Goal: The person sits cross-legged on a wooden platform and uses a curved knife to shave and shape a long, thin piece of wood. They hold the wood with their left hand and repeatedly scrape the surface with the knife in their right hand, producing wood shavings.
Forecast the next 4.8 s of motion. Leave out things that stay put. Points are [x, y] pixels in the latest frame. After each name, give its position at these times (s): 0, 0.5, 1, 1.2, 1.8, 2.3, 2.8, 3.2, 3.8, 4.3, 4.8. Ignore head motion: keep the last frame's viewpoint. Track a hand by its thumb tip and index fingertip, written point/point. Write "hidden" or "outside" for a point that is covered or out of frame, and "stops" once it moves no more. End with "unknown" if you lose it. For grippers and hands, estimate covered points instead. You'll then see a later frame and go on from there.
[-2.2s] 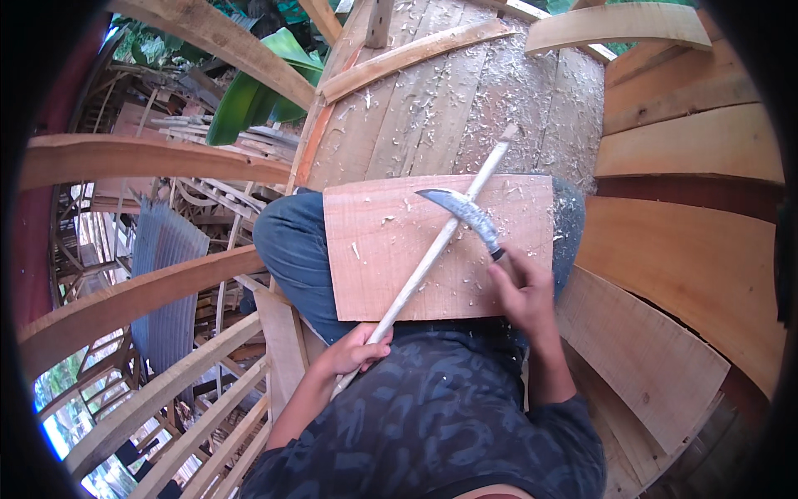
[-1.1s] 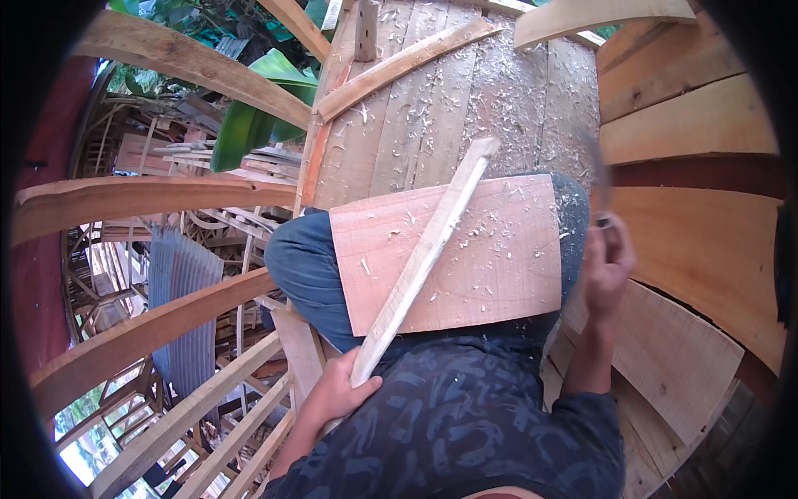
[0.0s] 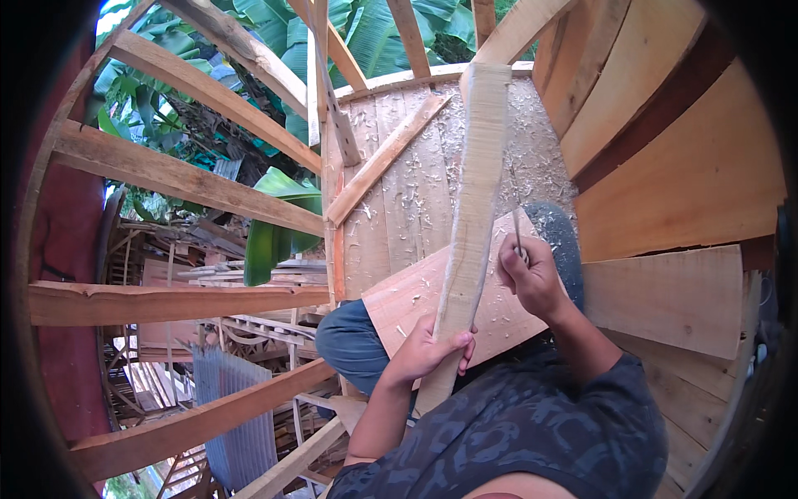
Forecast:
long pale wooden slat: [471, 237] [476, 230] [445, 228] [454, 231] [479, 249] [484, 235] [487, 238] [423, 223] [303, 261] [330, 244] [342, 253]
curved knife: [517, 235] [507, 259] [483, 276] [493, 268] [525, 214] [559, 169] [566, 178] [506, 192] [527, 214] [563, 203] [558, 204]
left hand: [470, 335]/[471, 331] [473, 343]/[467, 330] [458, 341]/[452, 331] [467, 348]/[459, 336] [475, 344]/[467, 321] [479, 350]/[473, 324] [480, 356]/[472, 320] [432, 311]/[422, 294] [353, 290]/[341, 287] [376, 293]/[360, 280] [372, 281]/[364, 272]
right hand: [498, 255]/[505, 268] [506, 269]/[547, 253] [492, 280]/[530, 266] [493, 273]/[537, 253] [521, 225]/[560, 221] [543, 205]/[570, 215] [564, 181]/[583, 203] [508, 207]/[523, 218] [522, 236]/[535, 235] [544, 228]/[544, 225] [547, 221]/[546, 225]

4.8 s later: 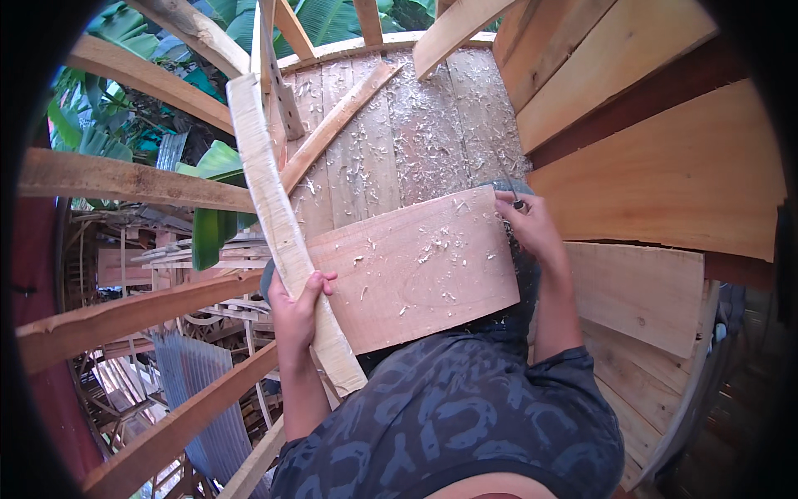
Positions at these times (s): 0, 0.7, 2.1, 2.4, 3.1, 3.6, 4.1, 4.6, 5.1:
long pale wooden slat: [284, 242] [463, 180] [442, 185] [428, 172] [432, 165] [469, 176] [454, 141] [507, 175] [454, 154]
curved knife: [511, 185] [503, 152] [519, 116] [440, 201] [454, 164] [520, 142] [445, 222] [556, 120] [461, 222]
left hand: [316, 270]/[308, 260] [436, 261]/[456, 244] [420, 284]/[414, 253] [408, 275]/[401, 243] [414, 271]/[408, 234] [397, 289]/[440, 262] [430, 280]/[434, 251] [449, 322]/[453, 286] [437, 324]/[444, 279]
right hand: [498, 202]/[497, 204] [464, 189]/[455, 170] [508, 134]/[533, 165] [449, 203]/[494, 203] [453, 171]/[472, 185] [472, 165]/[472, 179] [446, 230]/[478, 233] [544, 135]/[549, 171] [463, 219]/[502, 213]

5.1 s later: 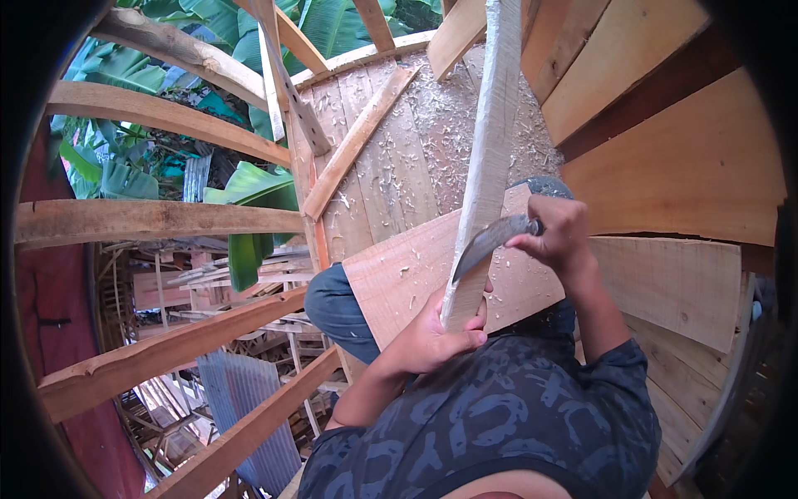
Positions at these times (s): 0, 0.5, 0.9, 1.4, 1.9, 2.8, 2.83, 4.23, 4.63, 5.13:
long pale wooden slat: [490, 162] [462, 169] [501, 183] [460, 175] [550, 150] [507, 145] [503, 140] [465, 144] [493, 160] [471, 148]
curved knife: [503, 231] [501, 244] [502, 243] [503, 241] [532, 156] [533, 209] [522, 213] [466, 234] [513, 140] [475, 220]
left hand: [487, 339]/[491, 292] [461, 364]/[482, 311] [469, 392]/[498, 339] [481, 367]/[490, 316] [496, 331]/[487, 288] [483, 305]/[484, 264] [482, 303]/[482, 262] [468, 305]/[462, 266] [479, 313]/[474, 274] [471, 311]/[465, 272]
right hand: [506, 229]/[543, 216] [494, 260]/[535, 234] [568, 177]/[573, 210] [511, 234]/[549, 221] [536, 176]/[508, 200] [528, 221]/[529, 231] [519, 228]/[531, 233] [472, 225]/[518, 206] [503, 173]/[535, 183] [482, 215]/[526, 203]

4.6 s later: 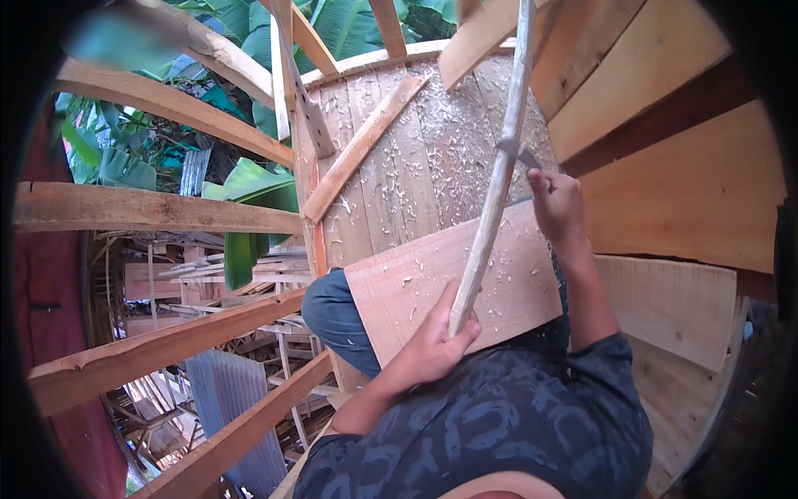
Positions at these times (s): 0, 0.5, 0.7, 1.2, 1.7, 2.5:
long pale wooden slat: [503, 175] [482, 162] [475, 158] [484, 157] [475, 160] [456, 253]
curved knife: [524, 156] [480, 234] [472, 242] [476, 246] [469, 259] [526, 238]
left hand: [480, 326]/[477, 287] [473, 323]/[468, 285] [470, 316]/[461, 278] [471, 320]/[464, 282] [467, 320]/[462, 284] [407, 364]/[393, 332]
right hand: [512, 189]/[542, 200] [489, 229]/[532, 219] [477, 244]/[520, 231] [487, 239]/[529, 225] [478, 236]/[517, 226] [534, 275]/[550, 263]

